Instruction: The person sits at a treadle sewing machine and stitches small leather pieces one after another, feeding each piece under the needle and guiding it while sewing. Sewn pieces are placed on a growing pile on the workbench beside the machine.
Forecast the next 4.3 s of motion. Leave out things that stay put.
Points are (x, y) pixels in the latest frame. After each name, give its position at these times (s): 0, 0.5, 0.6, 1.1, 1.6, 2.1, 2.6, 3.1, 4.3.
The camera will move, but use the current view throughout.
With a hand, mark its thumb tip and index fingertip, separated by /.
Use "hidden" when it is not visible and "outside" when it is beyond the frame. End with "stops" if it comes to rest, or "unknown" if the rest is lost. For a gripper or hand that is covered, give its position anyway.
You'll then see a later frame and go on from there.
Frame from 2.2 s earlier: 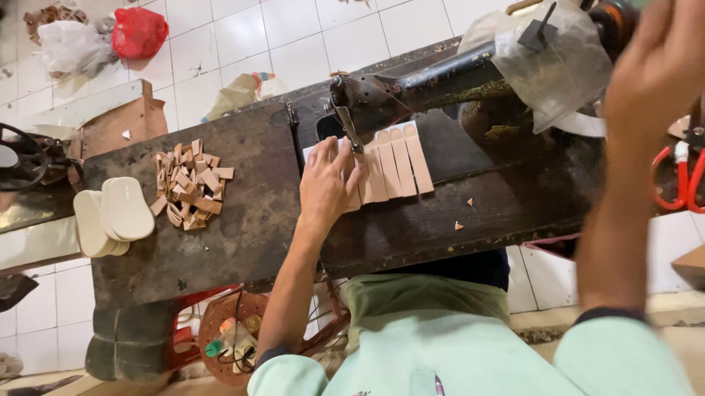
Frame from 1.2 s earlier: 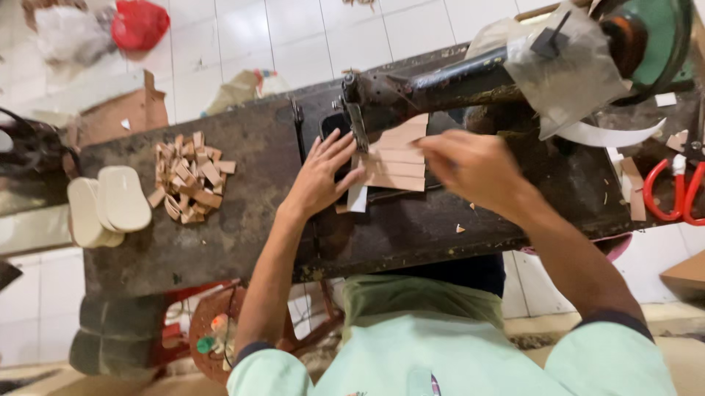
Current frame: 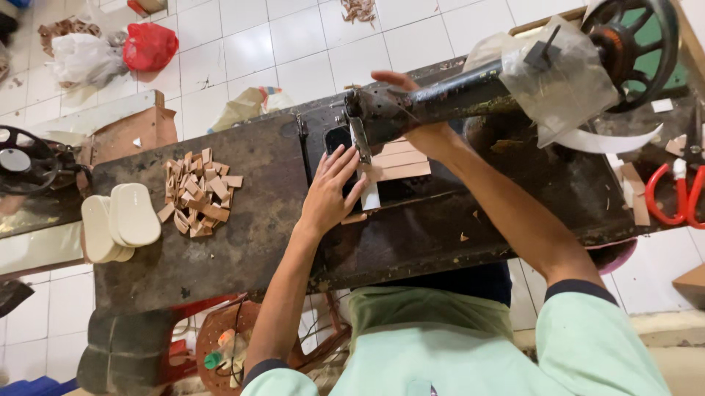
tan leather strip panel with white backing: (394, 157) (394, 159) (395, 158) (394, 152) (393, 148) (339, 147) (336, 144) (331, 145) (360, 204)
sewing machine handwheel: (630, 53) (630, 53) (630, 53) (616, 38) (609, 42) (634, 54) stops
left hand: (363, 181)/(357, 152) (362, 183)/(358, 153) (362, 182)/(358, 154) (362, 175)/(357, 146) (367, 173)/(356, 146) (362, 170)/(353, 168) (351, 168)/(357, 151) (355, 169)/(352, 150) (355, 177)/(352, 154)
right hand: (374, 114)/(370, 67) (432, 163)/(423, 155) (506, 138)/(497, 141) (652, 13)/(647, 19) (631, 15)/(640, 13) (385, 128)/(392, 130) (378, 134)/(378, 133) (379, 139)/(382, 140) (373, 137)/(372, 126)

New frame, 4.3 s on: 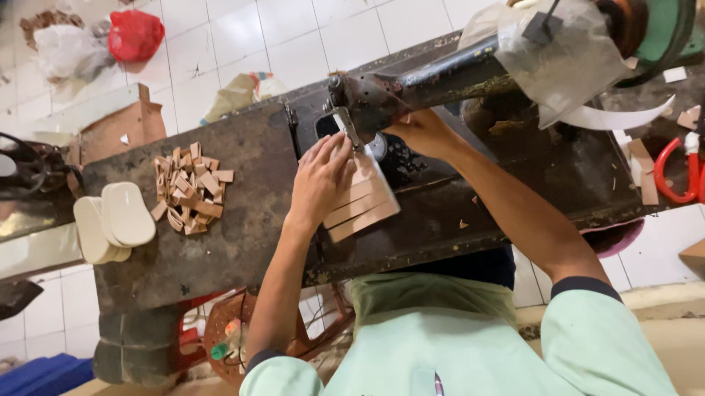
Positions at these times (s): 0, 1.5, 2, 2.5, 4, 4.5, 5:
tan leather strip panel with white backing: (358, 192) (394, 164) (394, 164) (396, 160) (390, 135) (389, 135) (384, 136)
sewing machine handwheel: (644, 24) (621, 8) hidden hidden hidden (643, 17) (643, 17)
right hand: (368, 122)/(367, 111) outside unknown

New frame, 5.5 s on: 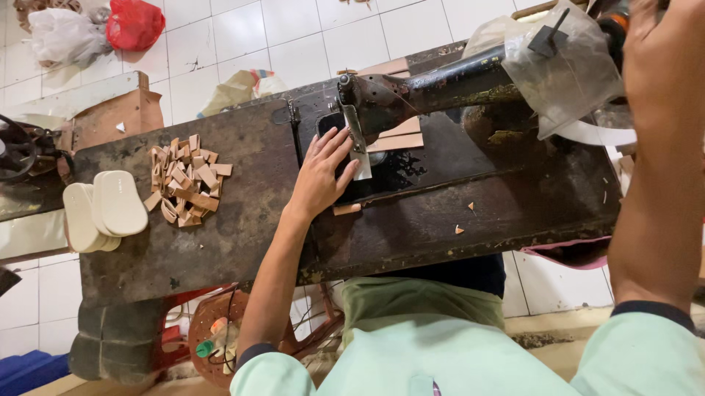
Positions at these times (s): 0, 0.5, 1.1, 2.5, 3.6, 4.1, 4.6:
tan leather strip panel with white backing: (391, 132) (390, 129) (323, 134) (337, 196) (385, 194) (406, 168) (407, 162)
sewing machine handwheel: (619, 27) (637, 32) (643, 48) (643, 48) (643, 48) (627, 38) (614, 31)
left hand: (355, 163)/(353, 137) (358, 162)/(351, 134) (353, 157)/(343, 149) (356, 168)/(344, 155) (351, 169)/(348, 144) stops
right hand: (648, 16)/(657, 10) (653, 41)/(661, 19) (375, 117)/(374, 103) (375, 131)/(370, 119) (418, 173)/(422, 151) (575, 100)/(586, 90) (617, 28)/(639, 2)

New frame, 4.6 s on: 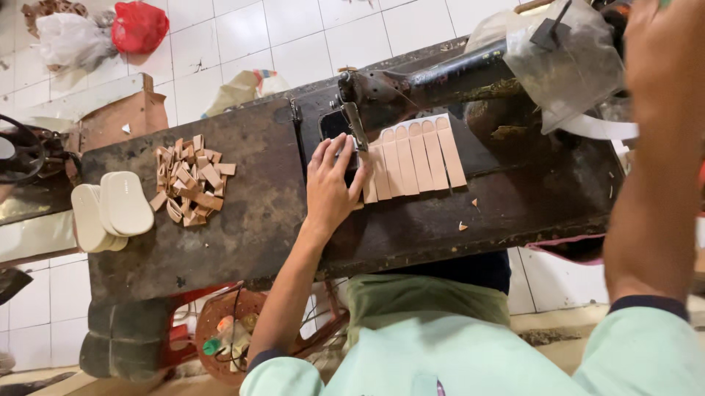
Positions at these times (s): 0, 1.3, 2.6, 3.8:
tan leather strip panel with white backing: (410, 160) (383, 142) (388, 129) (339, 79)
sewing machine handwheel: (619, 22) (648, 31) stops
left hand: (363, 166)/(349, 138) (361, 170)/(355, 140) (365, 115)/(351, 78) (324, 88)/(292, 67)
right hand: (622, 19)/outside (390, 133)/(393, 137) (374, 115)/(368, 96) outside

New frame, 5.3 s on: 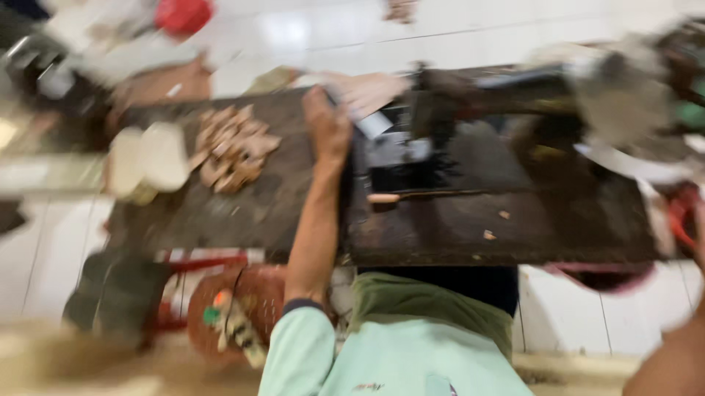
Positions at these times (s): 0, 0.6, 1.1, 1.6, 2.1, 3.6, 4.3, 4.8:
tan leather strip panel with white backing: (363, 97) (392, 84) stops
sewing machine handwheel: (677, 77) (677, 77) (677, 77) (677, 77) (684, 76) (694, 85) (672, 77) (676, 72)
small folded leather piece: hidden hidden (268, 111) (293, 108) stops
left hand: (346, 97)/(322, 75) (260, 125)/(249, 114) (286, 116)/(279, 111) (407, 179)/(406, 163) (400, 172)/(402, 163) (395, 182)/(395, 170) (392, 169)/(392, 162) (394, 166)/(393, 161)

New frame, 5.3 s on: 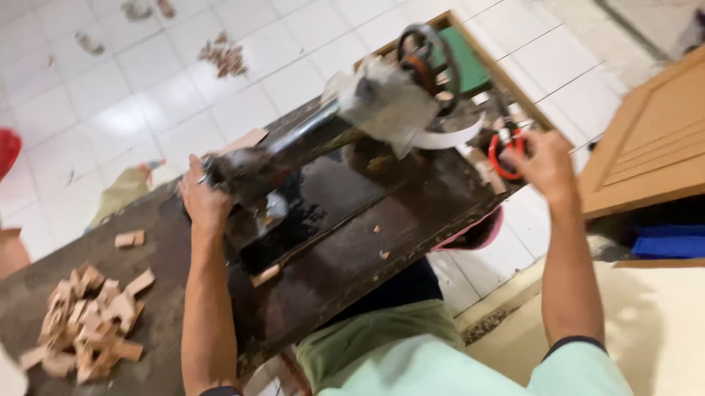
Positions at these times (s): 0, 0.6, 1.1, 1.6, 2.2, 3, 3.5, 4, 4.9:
tan leather strip panel with white backing: (229, 152) (211, 176) (207, 184) (288, 287) (330, 269) stops
red-handled scissors: (507, 141) (401, 269) (306, 269) (380, 215) stops
long white backing strip: (449, 137) (449, 137) (449, 137) (449, 137) (511, 87) (303, 252) (310, 241) (311, 242) (320, 232)
left hand: (222, 172)/(199, 155) (211, 183)/(192, 177) (203, 192)/(194, 184) (250, 280)/(260, 267) (308, 245)/(294, 212) (276, 270)/(280, 262) (277, 273)/(275, 272) (281, 274)/(278, 275) (307, 258)/(303, 245)
right hand: (506, 147)/(517, 135) (413, 239)/(386, 254) (324, 241)/(313, 252) (422, 179)/(424, 174) (509, 129)/(511, 122) (360, 214)/(353, 207) (356, 191)/(360, 187) (357, 191)/(360, 186) (352, 195)/(357, 187)

